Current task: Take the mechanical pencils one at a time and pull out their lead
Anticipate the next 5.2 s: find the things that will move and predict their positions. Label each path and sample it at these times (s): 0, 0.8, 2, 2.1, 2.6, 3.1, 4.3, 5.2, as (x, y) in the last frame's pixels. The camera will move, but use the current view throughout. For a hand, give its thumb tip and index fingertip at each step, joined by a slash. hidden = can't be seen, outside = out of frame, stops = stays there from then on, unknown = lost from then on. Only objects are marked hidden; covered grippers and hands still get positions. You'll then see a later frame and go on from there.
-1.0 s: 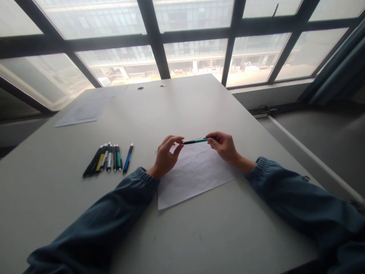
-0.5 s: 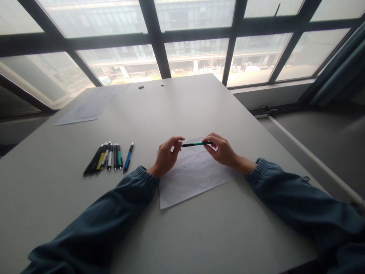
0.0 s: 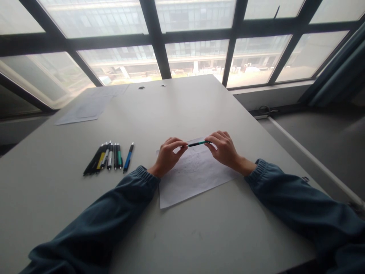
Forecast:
green and black mechanical pencil: (202, 142) (212, 136) (202, 141) stops
thin pencil lead refill: hidden (189, 138) (195, 147) (195, 148) (196, 147) (200, 143) (200, 147) (203, 147)
left hand: (187, 147)/(189, 145) (179, 142)/(181, 142) (189, 149)/(189, 150) (189, 150)/(190, 150) (191, 150)/(190, 148) (187, 147)/(188, 148) (187, 149)/(183, 148) (182, 142)/(183, 142)
right hand: (206, 143)/(205, 143) (218, 136)/(214, 135) (201, 148)/(200, 148) (201, 150)/(200, 151) (203, 146)/(203, 150) (207, 143)/(206, 146) (206, 142)/(209, 148) (218, 133)/(212, 132)

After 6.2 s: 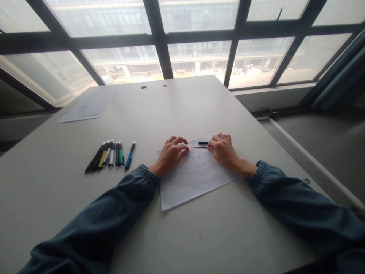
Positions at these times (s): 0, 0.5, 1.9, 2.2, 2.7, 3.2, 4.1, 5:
left hand: (188, 150)/(189, 152) (187, 147)/(187, 148) (186, 145)/(179, 149) (185, 146)/(179, 154) (187, 143)/(187, 143) (189, 145)/(189, 145) (190, 147)/(191, 146) (190, 148)/(190, 148)
right hand: (209, 146)/(208, 148) (208, 145)/(208, 148) (207, 143)/(207, 146) (208, 143)/(207, 146) (208, 142)/(207, 146) (205, 144)/(204, 148) (206, 145)/(204, 148) (212, 139)/(206, 133)

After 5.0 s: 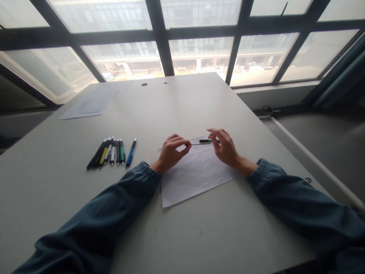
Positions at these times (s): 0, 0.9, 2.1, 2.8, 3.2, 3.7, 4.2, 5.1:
green and black mechanical pencil: (206, 141) (214, 135) (210, 137) (204, 143) (204, 143) (205, 142) (204, 143) (203, 145)
thin pencil lead refill: (199, 144) (193, 134) (194, 140) hidden hidden hidden hidden hidden
left hand: (191, 145)/(191, 146) (184, 138)/(184, 140) (187, 141)/(188, 142) (192, 146)/(192, 146) (193, 147)/(194, 143) (191, 144)/(191, 143) (191, 145)/(190, 143) (192, 148)/(192, 146)
right hand: (212, 137)/(207, 131) (215, 136)/(213, 136) (212, 138)/(210, 138) (205, 144)/(204, 145) (206, 143)/(204, 144) (206, 143)/(205, 144) (205, 144)/(205, 145) (205, 146)/(204, 147)

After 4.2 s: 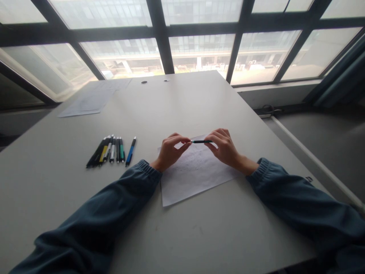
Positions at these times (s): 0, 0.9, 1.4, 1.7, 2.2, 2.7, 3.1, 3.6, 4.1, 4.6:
green and black mechanical pencil: (205, 142) (203, 143) (200, 144) (200, 145) (203, 139) (200, 134) (202, 134) (203, 140) stops
left hand: (191, 143)/(191, 141) (192, 146)/(192, 144) (193, 146)/(193, 144) (194, 147)/(195, 144) (191, 143)/(191, 141) (187, 137)/(186, 137) (188, 139)/(188, 138) (191, 144)/(191, 141) (191, 143)/(188, 129) (182, 136)/(181, 150)
right hand: (206, 143)/(206, 143) (205, 145)/(204, 146) (204, 146)/(203, 146) (204, 146)/(203, 148) (213, 134)/(210, 127) (215, 132)/(211, 134) (210, 135)/(214, 124) (206, 142)/(208, 143) stops

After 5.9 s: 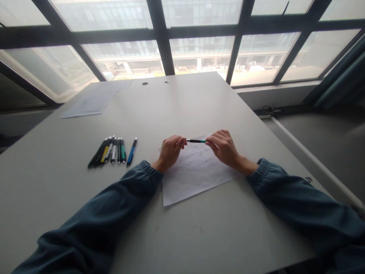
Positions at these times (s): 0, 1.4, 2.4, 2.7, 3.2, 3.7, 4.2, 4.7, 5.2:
green and black mechanical pencil: (201, 142) (201, 142) (202, 142) (201, 140) (195, 135) (198, 130) (235, 109) stops
left hand: (185, 138)/(186, 146) (186, 139)/(183, 151) (192, 144)/(190, 138) (190, 142)/(190, 141) (182, 135)/(182, 132) (181, 135)/(179, 124) (195, 156)/(200, 152) (197, 159)/(201, 155) (196, 158)/(201, 155)
right hand: (205, 143)/(206, 144) (204, 145)/(205, 144) (205, 143)/(206, 144) (204, 146)/(204, 141) (212, 139)/(212, 140) (214, 135)/(213, 138) (242, 117)/(241, 119) (239, 116)/(240, 118) (239, 116)/(240, 118)

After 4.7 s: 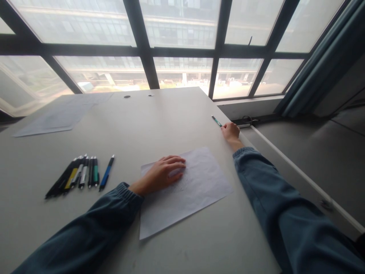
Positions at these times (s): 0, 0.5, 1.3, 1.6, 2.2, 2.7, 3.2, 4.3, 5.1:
green and black mechanical pencil: (96, 173) (96, 173) (96, 173) (96, 173) (96, 173) (96, 173) (96, 173) (170, 156) (181, 151)
left hand: (182, 174)/(186, 170) (182, 174)/(186, 170) (182, 174)/(186, 170) (183, 175)/(186, 170) (183, 177)/(186, 170) (123, 158)/(129, 154) (101, 169)/(96, 176) (176, 154)/(174, 155) (168, 155)/(166, 152)
right hand: (222, 127)/(223, 129) (222, 128)/(223, 129) (222, 128)/(222, 129) (226, 123)/(225, 126) (189, 162)/(188, 165) (189, 162)/(189, 165) (190, 162)/(189, 164) (188, 157)/(185, 155) (198, 148)/(198, 146)

